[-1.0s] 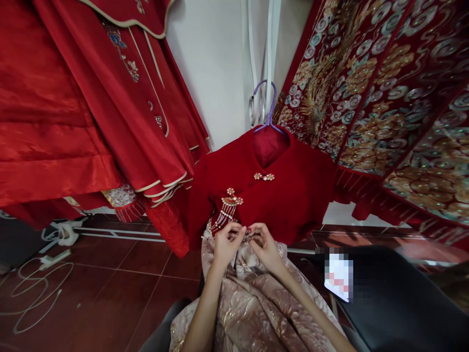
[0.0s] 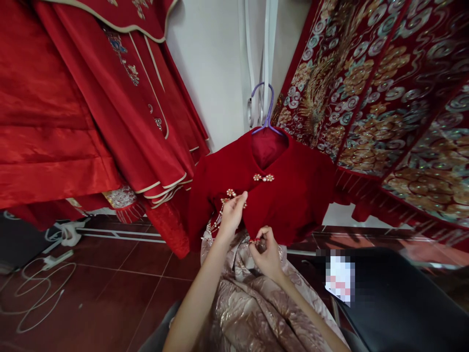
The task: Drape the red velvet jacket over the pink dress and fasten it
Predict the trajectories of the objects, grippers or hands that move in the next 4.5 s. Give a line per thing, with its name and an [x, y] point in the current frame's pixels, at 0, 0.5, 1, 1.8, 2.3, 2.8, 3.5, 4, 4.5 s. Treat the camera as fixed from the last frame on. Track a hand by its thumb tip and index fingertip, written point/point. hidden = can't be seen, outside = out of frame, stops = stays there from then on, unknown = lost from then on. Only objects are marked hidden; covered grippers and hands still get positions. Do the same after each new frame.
red velvet jacket: [263, 191] [272, 191] [273, 192] [270, 193] [271, 193] [274, 196] [260, 158] [264, 161] [243, 189]
left hand: [247, 193]/[252, 196] [265, 180]/[263, 177] [265, 179]/[268, 178] [266, 175]/[263, 175] [262, 175]/[260, 176] [269, 178]/[269, 180] [205, 171]/[214, 148] [202, 164]/[205, 160] unknown
right hand: [253, 243]/[258, 239] [254, 243]/[265, 234] [259, 234]/[267, 227] [284, 174]/[290, 166] [288, 180]/[292, 173] [289, 180]/[291, 174] [306, 175]/[318, 147] [336, 155]/[330, 155] unknown

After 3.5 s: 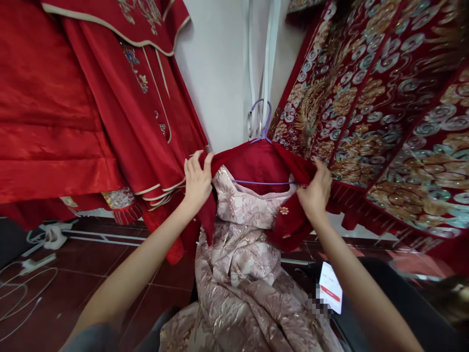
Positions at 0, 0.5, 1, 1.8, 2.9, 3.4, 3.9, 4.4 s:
red velvet jacket: [258, 166] [261, 169] [239, 196] [207, 234] stops
left hand: [205, 176]/[215, 155] [202, 169]/[205, 165] unknown
right hand: [299, 184]/[310, 159] [326, 166]/[321, 166] unknown

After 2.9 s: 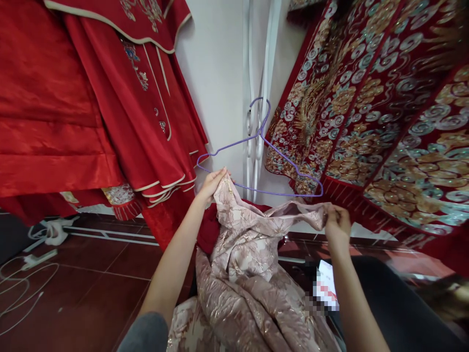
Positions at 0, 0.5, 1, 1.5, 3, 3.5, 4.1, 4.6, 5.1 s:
red velvet jacket: [209, 230] [209, 230] [209, 230] [209, 230] [209, 230] [207, 220] [249, 186] [254, 172] [254, 186]
pink brocade dress: [251, 274] [250, 276] [250, 273] [247, 273] [245, 265] stops
left hand: [228, 168]/[230, 176] [228, 172]/[231, 179] [214, 175]/[217, 178] [189, 175]/[195, 175] [199, 168]/[207, 179] [209, 211]/[204, 212] [204, 161]/[199, 167] [194, 140]/[190, 147] [215, 162]/[215, 165]
right hand: [328, 207]/[328, 209] [327, 178]/[325, 178] [295, 165]/[291, 163] [302, 162]/[298, 158] [331, 165]/[312, 164] unknown

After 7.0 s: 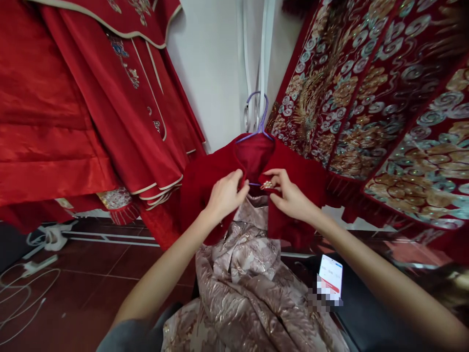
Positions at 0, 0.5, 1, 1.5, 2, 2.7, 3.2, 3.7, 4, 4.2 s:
red velvet jacket: [256, 171] [260, 200] [260, 208] [259, 207] [257, 206] [256, 196] [259, 183] [257, 193] stops
left hand: [247, 183]/[244, 183] [246, 185]/[237, 184] [247, 189]/[249, 185] [254, 189]/[252, 189] [253, 188]/[254, 189] [250, 191]/[256, 188] [239, 193]/[256, 188] [222, 207]/[220, 202] [221, 207]/[222, 203] [225, 208]/[224, 202]
right hand: [271, 195]/[264, 176] [269, 186]/[266, 183] [258, 189]/[254, 183] [260, 187]/[255, 182] [257, 187]/[260, 173] [256, 200]/[270, 180] [278, 222]/[282, 213] [243, 220]/[246, 213] [234, 209]/[231, 206] [233, 207]/[228, 205]

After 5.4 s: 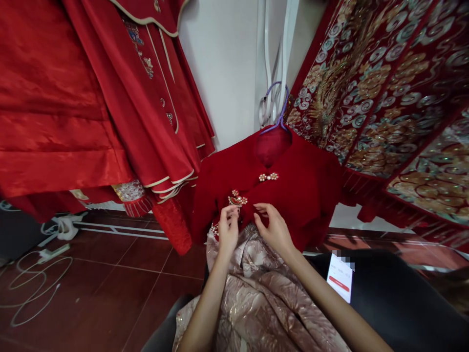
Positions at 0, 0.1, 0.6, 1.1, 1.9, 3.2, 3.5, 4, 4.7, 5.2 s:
left hand: [236, 210]/[237, 208] [238, 218]/[240, 217] [246, 236]/[237, 218] [241, 230]/[243, 218] [246, 233]/[244, 217] [246, 230]/[244, 224] [245, 230]/[244, 224] [236, 229]/[235, 221] [245, 229]/[244, 226] [244, 228]/[242, 228]
right hand: [257, 214]/[256, 207] [264, 221]/[263, 214] [255, 232]/[257, 227] [252, 231]/[252, 228] [254, 232]/[254, 229] [250, 224]/[250, 224] [250, 225]/[250, 223] [257, 222]/[254, 222] [255, 226]/[253, 224] [252, 228]/[251, 226]

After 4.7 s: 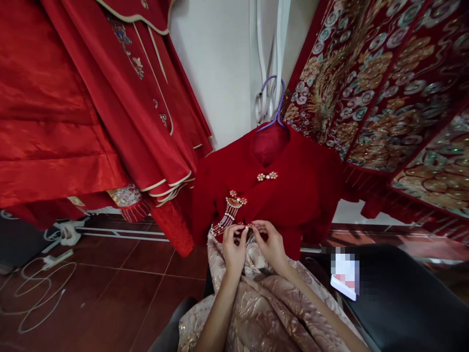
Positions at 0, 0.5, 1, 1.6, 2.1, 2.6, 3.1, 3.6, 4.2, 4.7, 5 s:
red velvet jacket: [267, 190] [267, 190] [268, 189] [269, 189] [274, 191] [277, 191] [278, 187] [277, 188] [270, 153] [272, 168] [269, 185]
left hand: [245, 230]/[245, 227] [244, 229]/[243, 229] [235, 204]/[238, 202] [246, 194]/[251, 196] [274, 177]/[270, 175] [278, 181]/[277, 179] [274, 173]/[272, 174] [262, 177]/[265, 172] [208, 169]/[209, 152] [211, 164]/[211, 166] [230, 212]/[228, 208]
right hand: [256, 227]/[253, 224] [252, 229]/[252, 227] [260, 235]/[261, 234] [267, 237]/[268, 235] [305, 228]/[308, 228] [296, 224]/[302, 225] [298, 221]/[303, 224] [296, 208]/[301, 206] [316, 166]/[325, 137] unknown

